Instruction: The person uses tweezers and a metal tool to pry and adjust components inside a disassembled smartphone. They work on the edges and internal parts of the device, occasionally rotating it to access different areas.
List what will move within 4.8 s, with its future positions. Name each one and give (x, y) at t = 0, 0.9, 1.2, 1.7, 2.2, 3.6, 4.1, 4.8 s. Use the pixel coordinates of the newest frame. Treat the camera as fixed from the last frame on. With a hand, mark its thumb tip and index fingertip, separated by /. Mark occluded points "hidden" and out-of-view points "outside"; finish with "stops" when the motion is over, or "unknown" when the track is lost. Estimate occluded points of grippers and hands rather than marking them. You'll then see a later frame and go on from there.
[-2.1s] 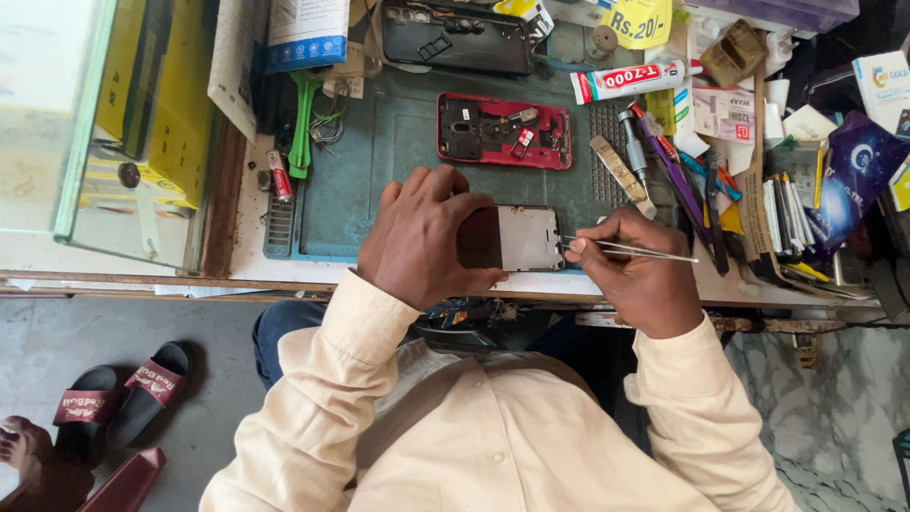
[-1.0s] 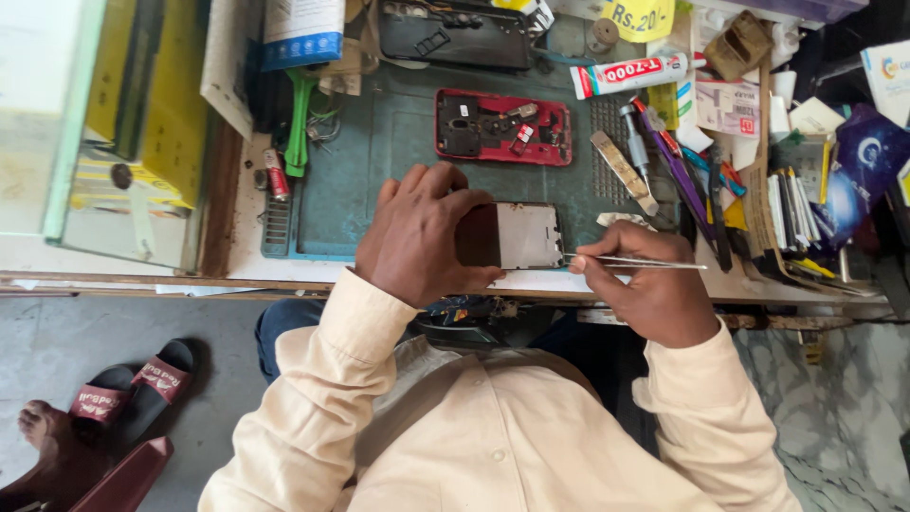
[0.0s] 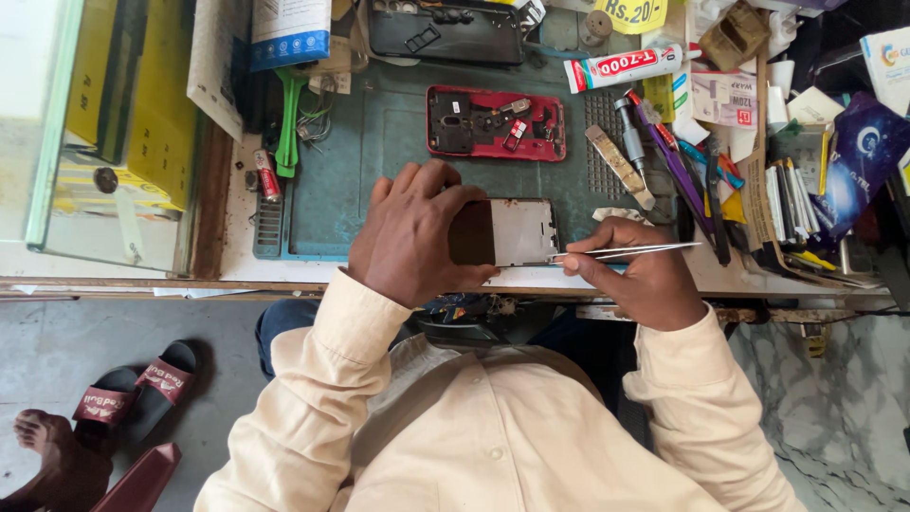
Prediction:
disassembled phone frame with red rubber band: (489, 232) (489, 211) (486, 212) (493, 222) (477, 211) stops
metal tweezers: (627, 250) (665, 261) (653, 266) (634, 255) (626, 256) (663, 283) (632, 280) (498, 245)
left hand: (487, 279)/(479, 197) (489, 260)/(486, 173) (491, 264)/(488, 174) (487, 256)/(497, 180) (466, 199)/(477, 139) (468, 200)/(472, 143) (427, 164)/(452, 124) (401, 285)/(371, 249)
right hand: (572, 264)/(577, 256) (615, 252)/(616, 238) (607, 254)/(599, 241) (586, 255)/(591, 251) (580, 261)/(585, 256) (637, 263)/(624, 254) (595, 266)/(584, 237) (455, 242)/(448, 222)

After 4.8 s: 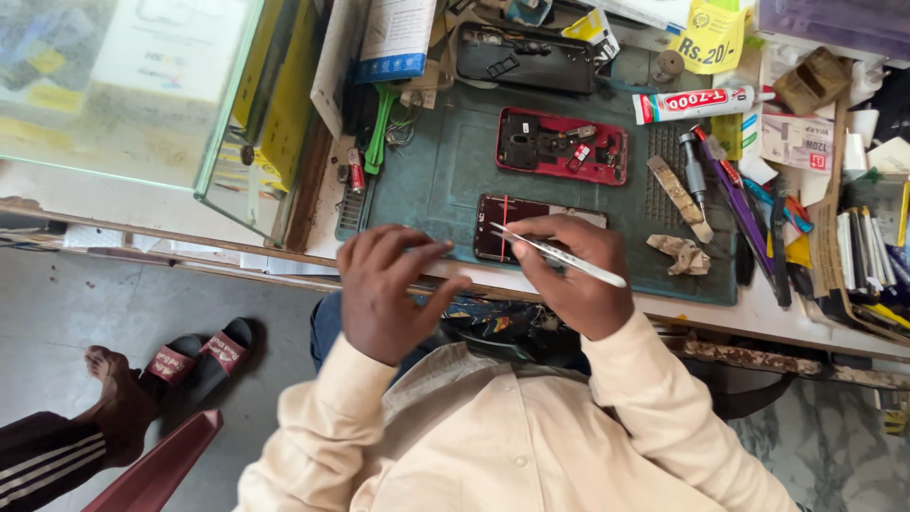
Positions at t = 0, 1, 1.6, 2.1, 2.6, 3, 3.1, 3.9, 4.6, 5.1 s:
metal tweezers: (559, 255) (534, 249) (533, 258) (536, 256) (536, 264) (536, 251) (535, 252) (533, 255) (562, 278) (542, 233)
left hand: (466, 281)/(445, 245) (462, 270)/(459, 257) (465, 269)/(459, 262) (465, 269)/(459, 265) (467, 269)/(457, 267) (464, 269)/(456, 265) (464, 270)/(456, 266) (460, 267)/(452, 261) (464, 266)/(496, 234) (444, 219)/(471, 202)
right hand: (520, 247)/(516, 229) (494, 246)/(493, 235) (493, 249)/(496, 242) (493, 250)/(498, 238) (492, 256)/(499, 250) (495, 249)/(498, 237) (493, 248)/(497, 238) (485, 256)/(493, 248) (519, 285)/(522, 275) (495, 243)/(499, 232)

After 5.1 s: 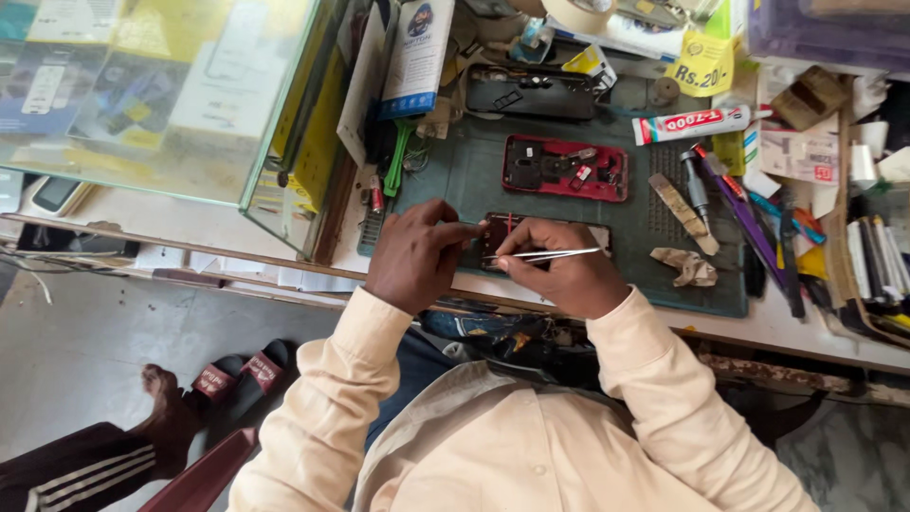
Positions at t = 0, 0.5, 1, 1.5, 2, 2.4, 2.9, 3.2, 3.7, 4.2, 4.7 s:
disassembled phone frame with red rubber band: (540, 233) (533, 240) (524, 247) (529, 250) (540, 255) (552, 253) stops
metal tweezers: (546, 255) (542, 256) (562, 256) (588, 265) (625, 292) (596, 297) (583, 289) (581, 288) (583, 283) (584, 283) (594, 283)
left hand: (457, 245)/(480, 229) (479, 256)/(475, 236) (478, 259)/(472, 240) (489, 262)/(464, 241) (494, 293)/(488, 213) (492, 289)/(499, 211) (486, 286)/(495, 211) (486, 283)/(497, 203) (484, 283)/(502, 210) stops
right hand: (502, 265)/(506, 255) (502, 272)/(509, 262) (523, 272)/(529, 266) (546, 271)/(548, 263) (590, 282)/(591, 272) (552, 295)/(556, 282) (539, 289)/(542, 280) (541, 287)/(544, 278) (541, 286)/(545, 279) (544, 289)/(550, 278) (552, 289)/(556, 281)

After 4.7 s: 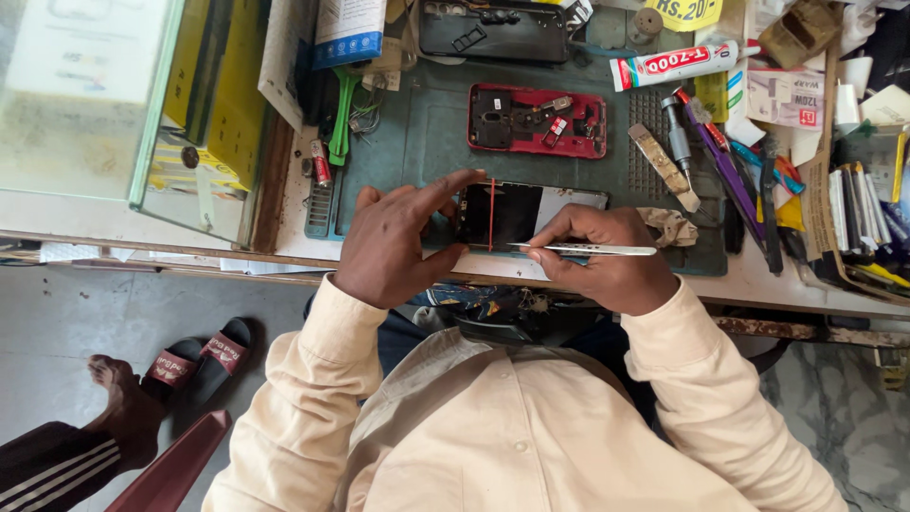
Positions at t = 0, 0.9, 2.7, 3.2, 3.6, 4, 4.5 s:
disassembled phone frame with red rubber band: (532, 215) (535, 215) (540, 230) (552, 220) (555, 216) (550, 211) (532, 193)
metal tweezers: (583, 249) (583, 252) (731, 285) outside outside outside (812, 203)
left hand: (459, 252)/(477, 171) (461, 252)/(479, 171) (476, 276)/(481, 188) (501, 278)/(504, 177) (515, 263)/(512, 173) (530, 262)/(511, 168) (520, 232)/(482, 144)
right hand: (536, 257)/(541, 248) (530, 258)/(543, 247) (651, 257)/(649, 246) outside outside (719, 174)/(779, 200) (727, 190)/(751, 195)

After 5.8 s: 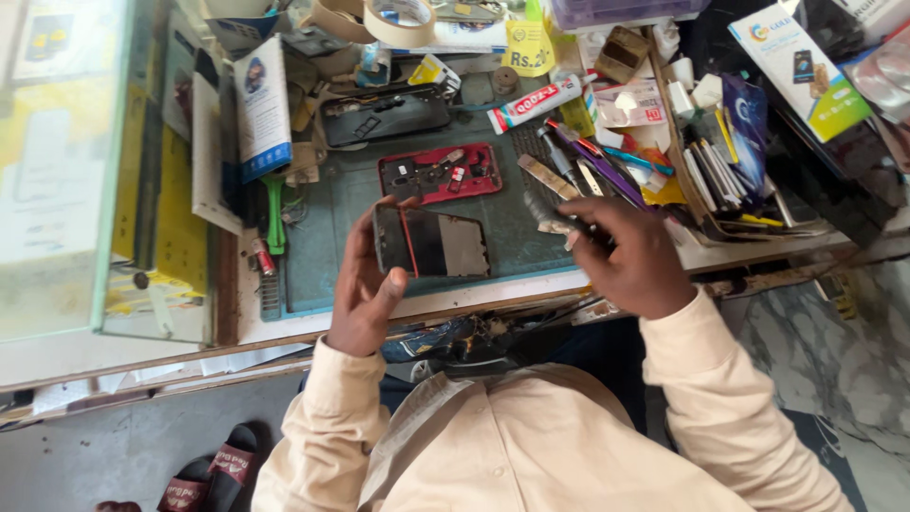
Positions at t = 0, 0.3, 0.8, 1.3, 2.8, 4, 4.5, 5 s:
disassembled phone frame with red rubber band: (432, 243) (417, 266) (468, 309) (475, 320) (470, 311) (471, 305) (472, 290) (459, 281)
black cleaning brush: (576, 225) (553, 254) (529, 252) (551, 250) (562, 268) (546, 311) (542, 299) (531, 328)
left hand: (405, 275)/(388, 199) (348, 252)/(406, 199) (426, 264)/(483, 251) (444, 277)/(480, 263) (434, 269)/(434, 237) (425, 236)/(489, 238) (420, 225)/(490, 220) (410, 227)/(476, 214)
right hand: (576, 237)/(570, 209) (544, 266)/(540, 238) (537, 271)/(518, 236) (558, 264)/(542, 252) (565, 278)/(562, 276) (555, 324)/(534, 310) (556, 318)/(535, 304) (542, 345)/(520, 333)

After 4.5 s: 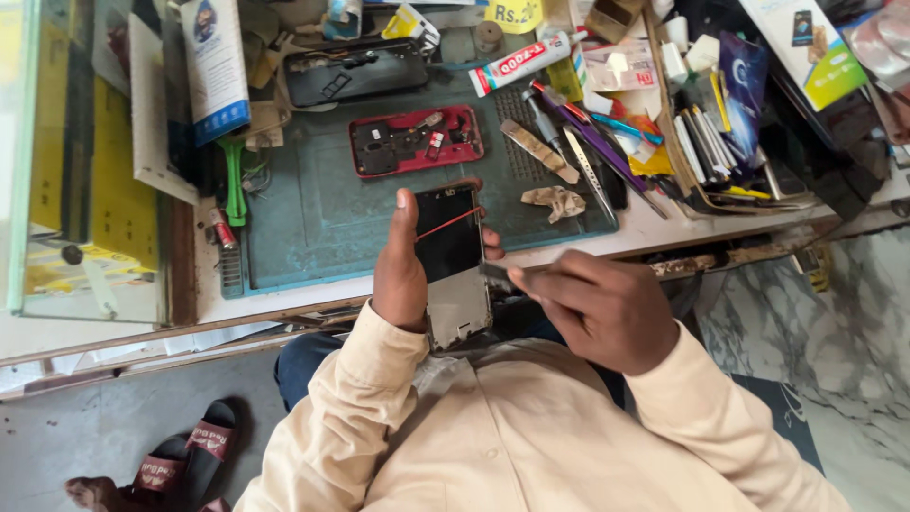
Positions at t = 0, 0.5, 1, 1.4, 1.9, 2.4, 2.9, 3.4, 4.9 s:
disassembled phone frame with red rubber band: (452, 266) (438, 256) (439, 258) (442, 260) (440, 257) (450, 249) (450, 246) (443, 245) (461, 267)
black cleaning brush: (526, 277) (514, 306) (513, 288) (517, 298) (502, 317) (494, 315) (490, 314) (487, 314) (532, 255)
left hand: (396, 194)/(474, 191) (384, 196)/(458, 184) (376, 202)/(450, 188) (386, 201)/(458, 181) (377, 203)/(454, 175) (379, 198)/(460, 182) (374, 197)/(448, 167) (359, 200)/(433, 167) (389, 197)/(471, 189)
right hand: (540, 297)/(518, 282) (525, 325)/(502, 313) (521, 311)/(514, 303) (526, 313)/(515, 296) (526, 321)/(496, 321) (530, 321)/(495, 325) (530, 320)/(494, 325) (517, 325)/(490, 326) (550, 265)/(526, 253)

